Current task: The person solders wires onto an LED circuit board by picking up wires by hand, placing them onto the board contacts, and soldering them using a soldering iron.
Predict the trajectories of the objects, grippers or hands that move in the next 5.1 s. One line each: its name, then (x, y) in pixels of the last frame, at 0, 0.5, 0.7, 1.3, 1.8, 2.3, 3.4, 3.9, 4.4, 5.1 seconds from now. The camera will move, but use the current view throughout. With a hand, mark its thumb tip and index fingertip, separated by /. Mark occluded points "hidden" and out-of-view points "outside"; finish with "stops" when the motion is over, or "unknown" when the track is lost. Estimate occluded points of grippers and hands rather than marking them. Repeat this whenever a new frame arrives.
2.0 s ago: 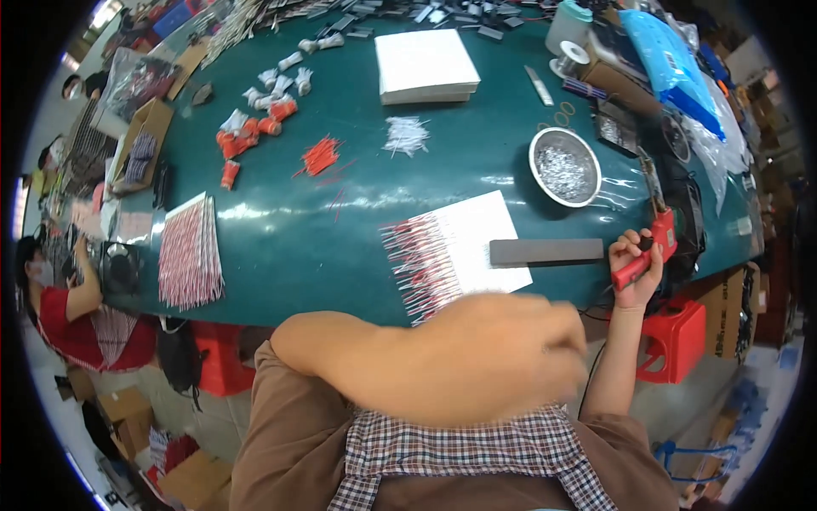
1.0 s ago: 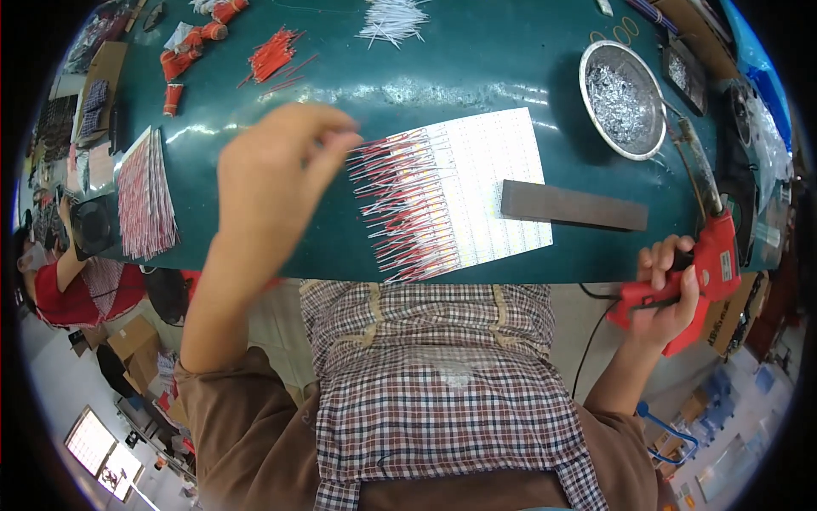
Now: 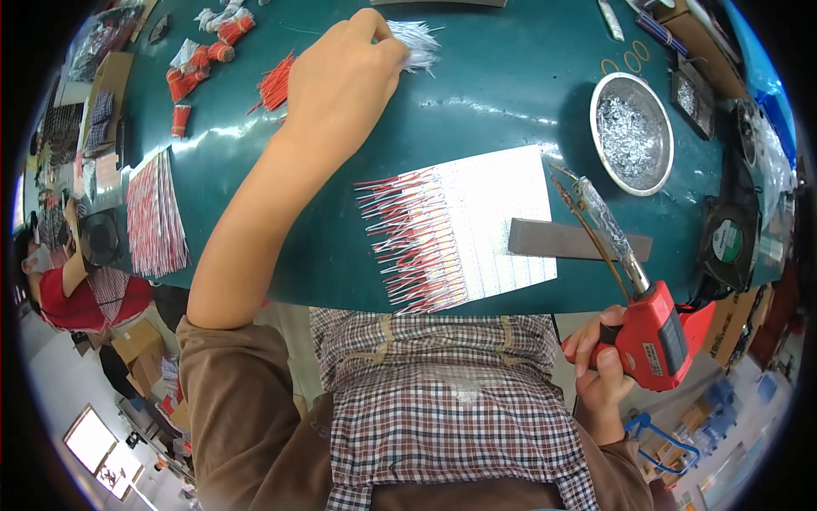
red soldering gun: (648, 304) (646, 287) (645, 284) (656, 284) (587, 291) (643, 298) (585, 317) (594, 325) stops
left hand: (393, 64)/(396, 54) (375, 78)/(372, 69) (382, 68)/(384, 62) (430, 152)/(439, 149) (506, 296)/(512, 301) (438, 233)/(453, 221) (432, 231)/(456, 217) (432, 231)/(458, 218) (436, 238)/(460, 223) (437, 239)/(461, 227)
right hand: (606, 351)/(603, 307) (607, 338)/(603, 299) (607, 336)/(602, 298) (605, 336)/(607, 295) (526, 344)/(534, 283) (575, 354)/(592, 306) (541, 360)/(543, 342) (552, 362)/(557, 348) (544, 368)/(548, 349) (544, 369)/(547, 350)

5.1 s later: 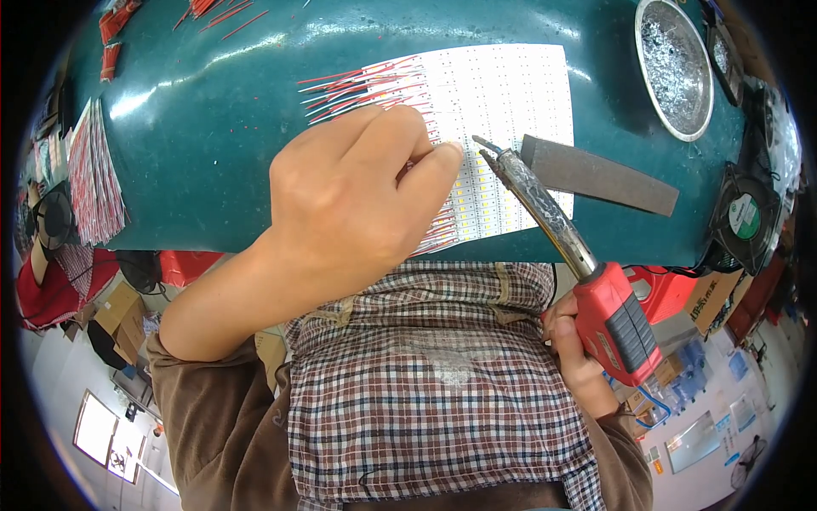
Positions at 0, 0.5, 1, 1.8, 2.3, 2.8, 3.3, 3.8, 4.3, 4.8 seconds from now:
left hand: (417, 162)/(452, 145) (416, 157)/(450, 142) (413, 160)/(446, 143) (414, 177)/(456, 143) (412, 178)/(452, 154) (413, 171)/(449, 153) (412, 174)/(447, 153) outside outside (377, 13)/(353, 11)
right hand: (541, 325)/(545, 302) (541, 324)/(547, 300) (542, 327)/(547, 306) (543, 326)/(547, 306) (543, 331)/(546, 316) (542, 328)/(546, 309) (548, 327)/(546, 313) (550, 324)/(549, 316) (549, 324)/(548, 309) (557, 321)/(557, 323)

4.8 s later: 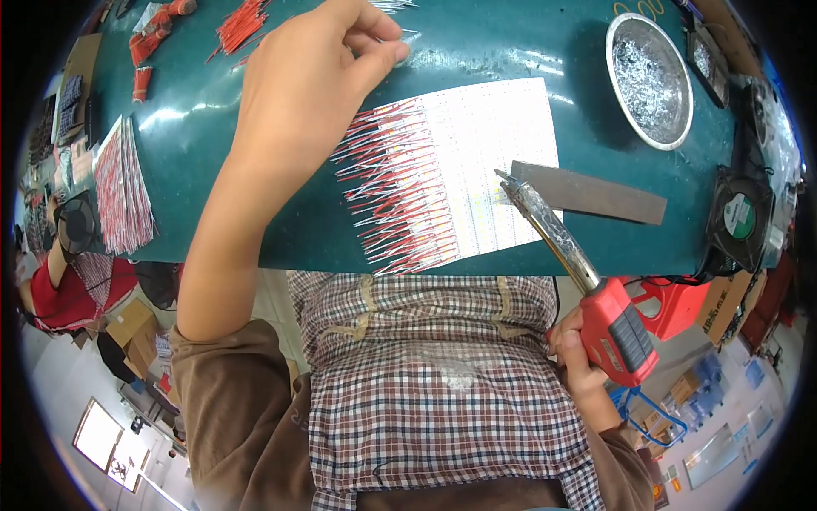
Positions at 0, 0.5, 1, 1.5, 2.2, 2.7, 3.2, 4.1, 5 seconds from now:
red soldering gun: (601, 296) (602, 306) (595, 303) (595, 307) (589, 307) (581, 302) (592, 303) (581, 306) (589, 310)
left hand: (388, 59)/(368, 56) (441, 184)/(440, 177) (442, 189)/(443, 180) (441, 191)/(440, 183) (435, 206)/(439, 200) (433, 200)/(437, 196) (432, 199)/(436, 195) (429, 204)/(438, 199) (444, 209)/(448, 209)
right hand: (559, 333)/(560, 335) (545, 341)/(546, 331) (542, 341)/(544, 326) (543, 343)/(546, 326) (545, 343)/(552, 329) (537, 343)/(543, 323) (542, 345)/(548, 329) (540, 345)/(546, 326) (544, 349)/(549, 333)

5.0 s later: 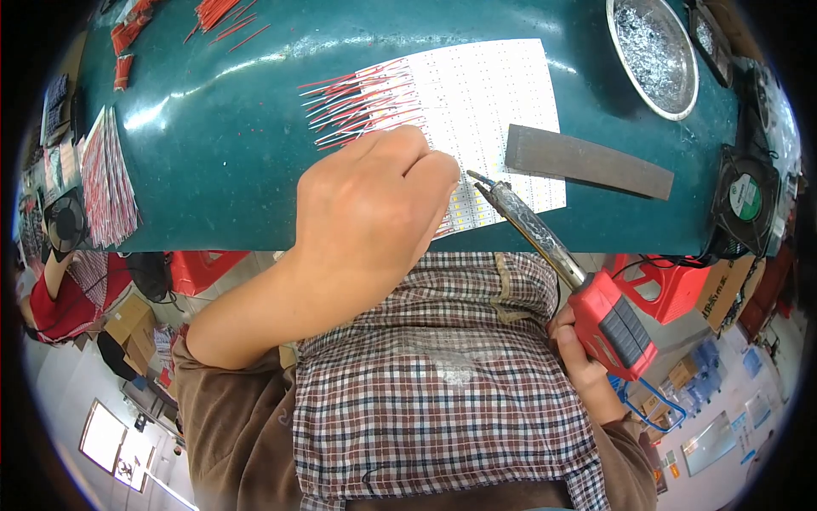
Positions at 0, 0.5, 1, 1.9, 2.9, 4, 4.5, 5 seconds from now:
red soldering gun: (591, 291) (599, 292) (608, 291) (601, 299) (580, 294) (587, 299) (591, 300) (585, 297)
left hand: (434, 182)/(438, 181) (437, 183)/(441, 180) (403, 83)/(394, 76) (416, 172)/(438, 160) (413, 199)/(435, 188) (432, 207)/(446, 196) stops
right hand: (545, 332)/(550, 315) (551, 334)/(556, 314) (560, 324)/(560, 318) (554, 333)/(557, 321) (539, 334)/(544, 315) stops

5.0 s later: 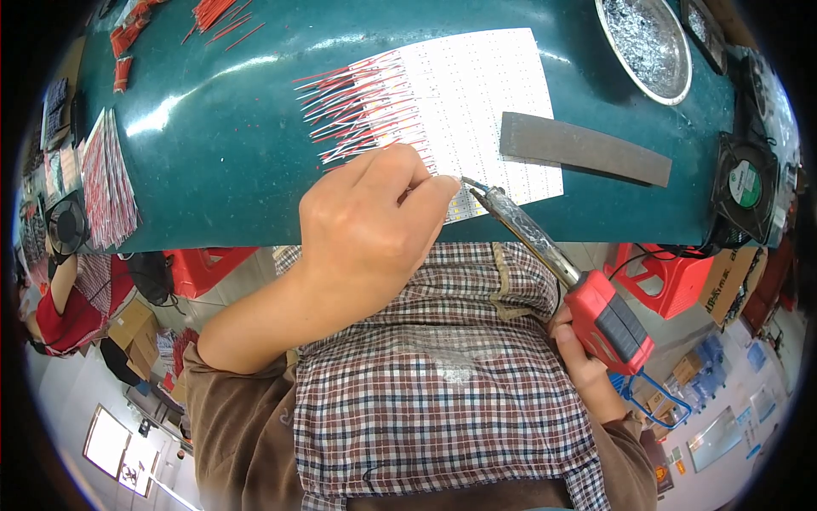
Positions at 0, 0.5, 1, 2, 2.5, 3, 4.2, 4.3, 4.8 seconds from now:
red soldering gun: (586, 290) (596, 296) (587, 294) (734, 210) (728, 241) (646, 305) (577, 293) (577, 293) (592, 298)
small bunch of white wires: hidden hidden hidden hidden outside (328, 15) stops
left hand: (427, 199)/(443, 187) (432, 192)/(452, 181) (429, 197)/(448, 187) (342, 7)/(341, 3) (334, 8)/(322, 1) (409, 191)/(431, 182) (408, 213)/(436, 197) (408, 215)/(437, 195) (417, 214)/(444, 195)
right hand: (546, 331)/(550, 314) (552, 334)/(553, 321) (546, 336)/(550, 318) (684, 229)/(693, 213) (672, 265)/(681, 242) (589, 336)/(589, 319) (538, 338)/(544, 315) (539, 336)/(544, 313) (548, 337)/(550, 323)

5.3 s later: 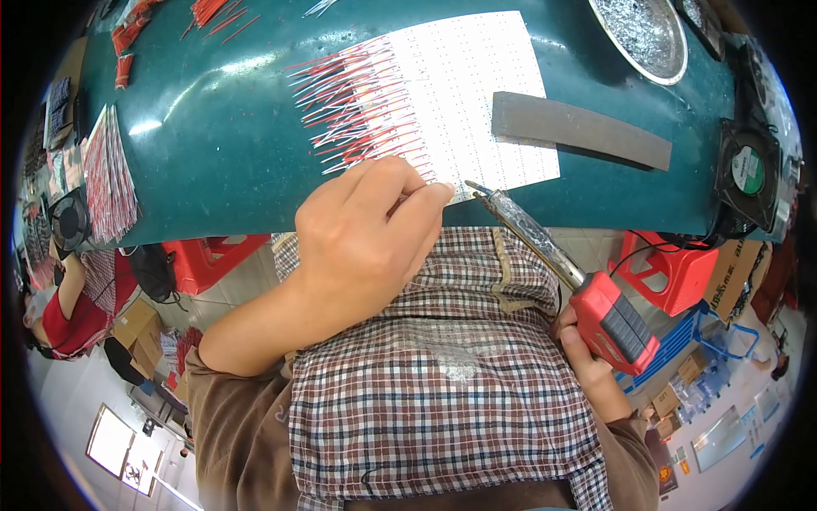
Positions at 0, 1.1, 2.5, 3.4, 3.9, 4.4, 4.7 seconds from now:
red soldering gun: (591, 291) (594, 293) (597, 291) (584, 294) (599, 295) (644, 272) (647, 264)
left hand: (419, 204)/(443, 189) (348, 39)/(332, 24) (405, 151)/(420, 140) (422, 210)/(445, 196) (423, 209)/(444, 196) (363, 117)/(367, 102) (243, 40)/(223, 29)
right hand: (551, 333)/(554, 318) (551, 332)/(554, 323) (553, 330)/(555, 318) (545, 337)/(550, 315) (550, 335)/(553, 317) (597, 310)/(600, 281) (602, 306)/(606, 273)

